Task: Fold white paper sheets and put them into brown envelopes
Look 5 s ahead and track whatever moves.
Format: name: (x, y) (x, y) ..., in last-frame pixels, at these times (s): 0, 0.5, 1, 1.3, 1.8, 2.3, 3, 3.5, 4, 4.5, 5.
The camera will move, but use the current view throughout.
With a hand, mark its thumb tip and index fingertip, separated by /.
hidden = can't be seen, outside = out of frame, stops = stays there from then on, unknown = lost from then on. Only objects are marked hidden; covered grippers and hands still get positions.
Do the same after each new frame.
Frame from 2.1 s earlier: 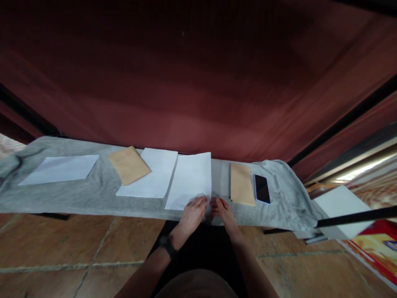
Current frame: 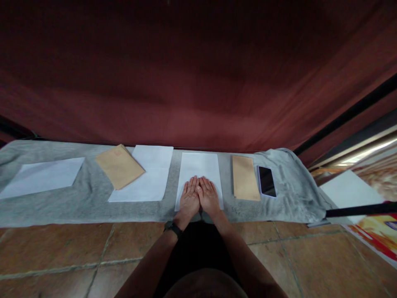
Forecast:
left hand: (197, 193)/(200, 180) (189, 187)/(182, 176) (198, 166)/(198, 158) (196, 164)/(190, 156) (187, 166)/(182, 160) (193, 198)/(190, 185) (181, 207)/(178, 194) (212, 195)/(209, 183) (191, 178)/(184, 170) (210, 169)/(205, 160) (201, 165)/(198, 157)
right hand: (199, 189)/(198, 180) (213, 185)/(219, 177) (200, 164)/(200, 159) (204, 162)/(207, 155) (212, 162)/(217, 156) (199, 197)/(203, 185) (215, 205)/(220, 193) stops

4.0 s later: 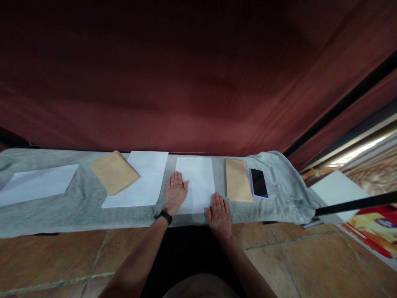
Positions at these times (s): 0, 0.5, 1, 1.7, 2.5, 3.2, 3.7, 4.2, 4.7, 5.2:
left hand: (186, 182)/(179, 174) (204, 173)/(200, 165) (196, 170)/(193, 161) (193, 212)/(198, 200) (193, 211)/(198, 200) (193, 212)/(198, 200) (193, 211)/(198, 200) (187, 215)/(193, 202) (179, 211)/(193, 203) (179, 217)/(185, 216)
right hand: (209, 209)/(213, 196) (208, 209)/(212, 195) (208, 209)/(212, 196) (208, 207)/(213, 194) (205, 182)/(210, 173) (198, 166)/(201, 161) (204, 193)/(206, 182) (206, 205)/(209, 193) (209, 210)/(208, 199) (218, 214)/(211, 203)

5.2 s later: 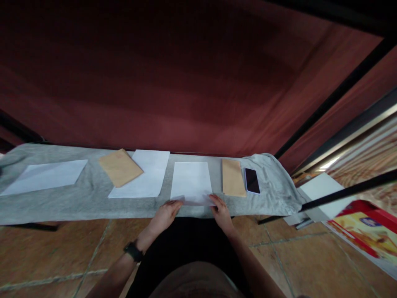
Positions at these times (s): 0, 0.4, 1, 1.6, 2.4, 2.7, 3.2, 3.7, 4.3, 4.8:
left hand: (179, 207)/(184, 207) (175, 201)/(177, 197) (175, 192)/(171, 181) (174, 192)/(177, 185) (189, 183)/(188, 174) (189, 182)/(183, 173) (196, 187)/(197, 179) (190, 182)/(186, 173) (189, 192)/(190, 182) (190, 192)/(191, 183)
right hand: (214, 207)/(208, 197) (213, 199)/(210, 198) (212, 192)/(212, 184) (212, 194)/(213, 185) (193, 180)/(195, 173) (200, 181)/(206, 173) (202, 183)/(208, 175) (202, 183)/(208, 175) (196, 182)/(199, 174) (193, 182)/(196, 174)

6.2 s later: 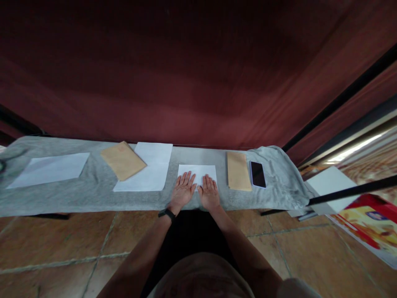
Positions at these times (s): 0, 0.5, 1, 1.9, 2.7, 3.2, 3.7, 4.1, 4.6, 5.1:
left hand: (194, 185)/(194, 176) (200, 181)/(198, 173) (207, 177)/(207, 168) (195, 191)/(198, 182) (196, 192)/(198, 182) (195, 191)/(198, 182) (194, 192)/(197, 181) (195, 190)/(195, 179) (201, 184)/(199, 176) (211, 176)/(212, 167)
right hand: (200, 187)/(204, 178) (206, 190)/(211, 179) (206, 190)/(211, 180) (205, 185)/(210, 176) (204, 176)/(210, 168) (208, 179)/(215, 171) (197, 188)/(198, 179) (203, 187)/(208, 177) (208, 191)/(214, 181) (208, 190)/(214, 181)

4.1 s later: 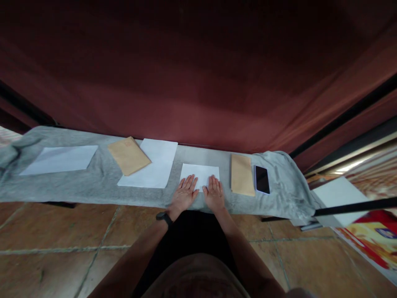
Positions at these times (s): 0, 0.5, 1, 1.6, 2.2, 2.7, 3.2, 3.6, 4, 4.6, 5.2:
white paper sheet: (200, 178) (199, 178) (198, 178) (199, 178) (200, 178) (199, 178) (201, 177) (207, 161) (203, 177) (200, 179) (199, 180)
left hand: (197, 191)/(198, 179) (204, 185)/(202, 176) (214, 177)/(215, 169) (214, 186)/(216, 177) (196, 181)/(198, 172) (189, 181)/(185, 172) unknown
right hand: (205, 188)/(211, 178) (211, 192)/(217, 182) (210, 192)/(217, 182) (211, 192)/(216, 183) (200, 177)/(201, 170) (210, 178)/(216, 171) (200, 196)/(203, 183) (212, 173)/(205, 167) (217, 181)/(215, 177) (217, 186)/(217, 178) (202, 177)/(203, 169)

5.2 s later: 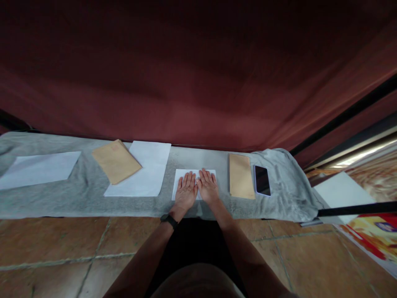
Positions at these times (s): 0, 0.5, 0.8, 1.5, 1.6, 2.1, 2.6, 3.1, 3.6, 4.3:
left hand: (195, 186)/(195, 175) (190, 180)/(186, 170) (195, 181)/(193, 172) (206, 180)/(207, 173) (205, 184)/(206, 176) (197, 200)/(200, 190) (198, 200)/(201, 189) (199, 201)/(201, 189) (200, 203)/(202, 189) (195, 211)/(195, 196)
right hand: (198, 181)/(200, 172) (205, 181)/(213, 172) (206, 180)/(212, 172) (209, 182)/(212, 173) (208, 182)/(212, 173) (197, 184)/(196, 177) (202, 181)/(204, 172) (208, 186)/(214, 176) (213, 194)/(217, 183) (202, 206)/(208, 193)

